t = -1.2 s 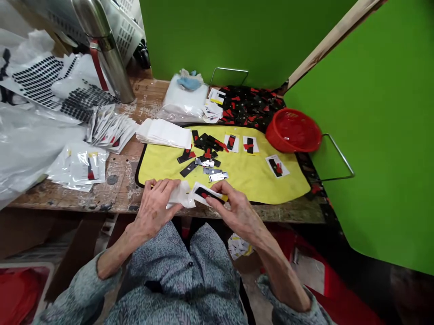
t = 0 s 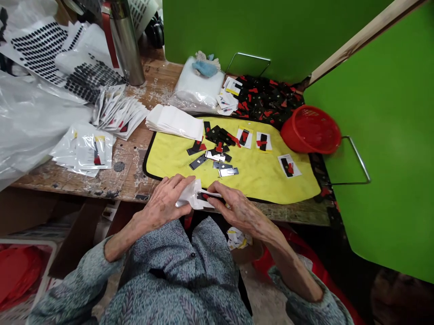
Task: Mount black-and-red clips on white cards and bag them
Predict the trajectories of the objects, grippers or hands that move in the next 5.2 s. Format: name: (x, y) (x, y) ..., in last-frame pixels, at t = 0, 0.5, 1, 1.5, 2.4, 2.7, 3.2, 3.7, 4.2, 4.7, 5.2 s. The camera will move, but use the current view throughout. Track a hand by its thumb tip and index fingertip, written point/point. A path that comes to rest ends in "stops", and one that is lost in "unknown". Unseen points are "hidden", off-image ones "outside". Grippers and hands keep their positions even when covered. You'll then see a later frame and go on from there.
white plastic bag: (190, 194) (190, 198) (193, 200) (193, 197) (193, 196) (184, 209) (190, 205) (186, 196) (147, 166) (133, 156) (133, 156)
white card with black-and-red clip: (207, 198) (205, 199) (202, 197) (200, 195) (189, 200) (183, 212) (182, 209) (186, 203) (148, 169) (136, 157) (136, 157)
left hand: (190, 203)/(194, 180) (199, 214)/(195, 187) (201, 210)/(201, 186) (201, 206)/(198, 182) (198, 207)/(197, 181) (194, 191)/(189, 193) (198, 192)/(190, 194) (189, 181)/(187, 182) (151, 146)/(144, 146) (167, 154)/(166, 152) (176, 139)/(173, 140)

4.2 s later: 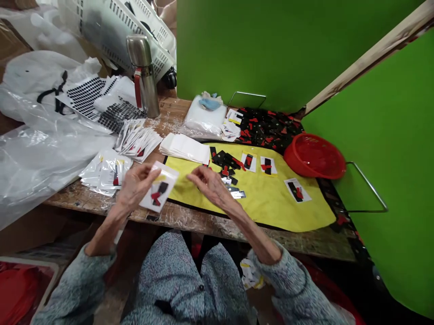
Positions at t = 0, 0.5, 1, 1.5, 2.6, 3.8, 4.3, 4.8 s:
white plastic bag: (159, 188) (147, 178) stops
white card with black-and-red clip: (159, 191) (149, 179) stops
white plastic bag: hidden hidden (193, 165) (197, 202) (195, 191) (199, 210) (199, 211) (196, 217)
left hand: (165, 171)/(158, 171) (178, 178)/(177, 176) (186, 166)/(184, 166) (189, 193)/(190, 192) (189, 206)/(188, 215) (181, 193)/(187, 194) (192, 203)/(192, 206) (199, 229)/(192, 192)
right hand: (188, 175)/(193, 180) (199, 161)/(191, 159) (192, 177)/(187, 180) (206, 203)/(211, 212) (204, 201)/(198, 207) (210, 212)/(202, 208) (206, 220)/(196, 213) (201, 217)/(198, 222)

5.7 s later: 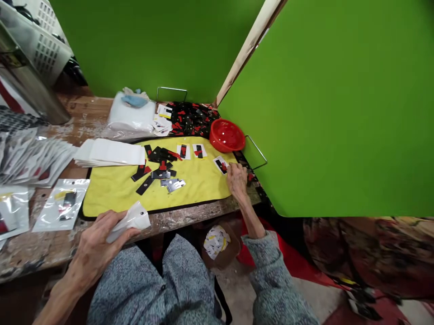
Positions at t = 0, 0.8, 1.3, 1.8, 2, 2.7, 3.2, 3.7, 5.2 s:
white plastic bag: (130, 222) (131, 220) (120, 224) (122, 233) (125, 230) (127, 229) (121, 235) (108, 258) (105, 238)
white card with black-and-red clip: (222, 165) (221, 165) (156, 217) (153, 222) (152, 224) (135, 231) (129, 238) (109, 262) (110, 247)
left hand: (135, 228)/(129, 216) (139, 225)/(131, 207) (135, 230)/(129, 207) (138, 239)/(137, 211) (140, 236)/(140, 210) (138, 237)/(135, 209) (135, 233)/(135, 218) (128, 229)/(126, 235) (118, 217)/(117, 223)
right hand: (228, 168)/(225, 167) (216, 168)/(218, 168) (156, 220)/(158, 216) unknown

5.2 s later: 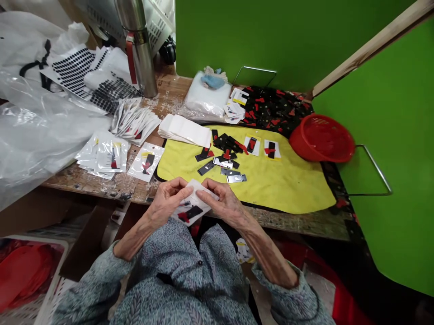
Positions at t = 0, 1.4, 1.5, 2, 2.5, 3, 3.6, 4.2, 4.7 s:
white plastic bag: (191, 203) (143, 164) stops
white card with black-and-red clip: (190, 212) (146, 172) (143, 170) stops
white plastic bag: hidden (196, 133) (196, 132) (193, 177) (200, 171) (203, 170) (200, 170) (201, 182) (205, 192)
left hand: (195, 189)/(190, 194) (189, 130)/(187, 128) (195, 139)/(193, 137) (200, 168)/(200, 166) (202, 180)/(194, 185) (199, 184)/(195, 195) (201, 188)/(197, 201) (201, 179)/(197, 172) (205, 197)/(191, 164)
right hand: (197, 191)/(202, 198) (197, 174)/(191, 164) (212, 162)/(210, 149) (210, 175)/(208, 165) (208, 184)/(214, 193) (202, 184)/(200, 189) (208, 183)/(204, 182) (213, 189)/(208, 179) (211, 189)/(204, 193)

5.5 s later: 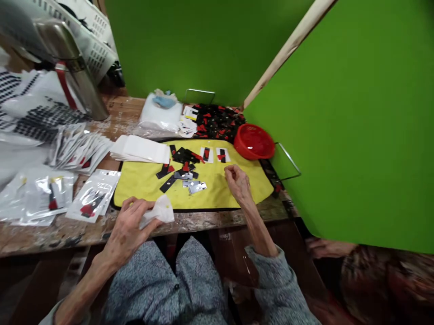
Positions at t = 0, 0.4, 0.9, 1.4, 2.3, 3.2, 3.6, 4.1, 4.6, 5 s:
white plastic bag: (158, 212) (158, 212) (158, 210) (158, 208) (165, 214) (160, 207) (165, 208) (165, 227) (160, 232) (164, 222)
white card with black-and-red clip: (222, 155) (222, 155) (226, 156) (180, 208) (165, 213) (157, 208) (163, 210) (158, 231) (155, 236) (157, 229)
left hand: (161, 215)/(159, 209) (163, 214)/(159, 206) (162, 213)/(159, 196) (161, 215)/(158, 196) (163, 223)/(162, 200) unknown
right hand: (227, 171)/(223, 172) (224, 157)/(229, 157) (227, 158)/(229, 157) (181, 208)/(184, 207) (172, 205)/(177, 210) (166, 205)/(175, 208) (173, 209)/(180, 210) (168, 228)/(169, 226) (166, 214)/(173, 223) (160, 212)/(168, 217)

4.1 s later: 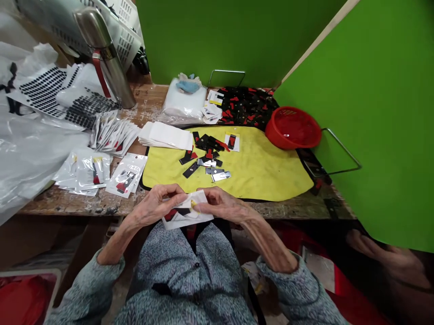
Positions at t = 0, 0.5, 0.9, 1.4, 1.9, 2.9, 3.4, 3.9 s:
white plastic bag: (187, 210) (182, 215) (186, 206) (136, 183) (122, 181) stops
white card with black-and-red clip: (182, 212) (178, 216) (181, 211) (131, 187) (118, 185) stops
white plastic bag: hidden hidden hidden hidden (165, 135) (174, 184) (171, 174) (177, 172)
left hand: (186, 196)/(183, 204) (187, 197)/(181, 204) (184, 193)/(183, 199) (130, 166)/(128, 167) (158, 142)/(154, 143) (178, 173)/(179, 175) (185, 184)/(180, 191) (179, 185)/(176, 192)
right hand: (192, 210)/(192, 209) (190, 197)/(195, 206) (184, 195)/(191, 201) (141, 173)/(150, 180) (169, 156)/(166, 157) (191, 173)/(189, 168) (181, 185)/(189, 193) (183, 185)/(180, 189)

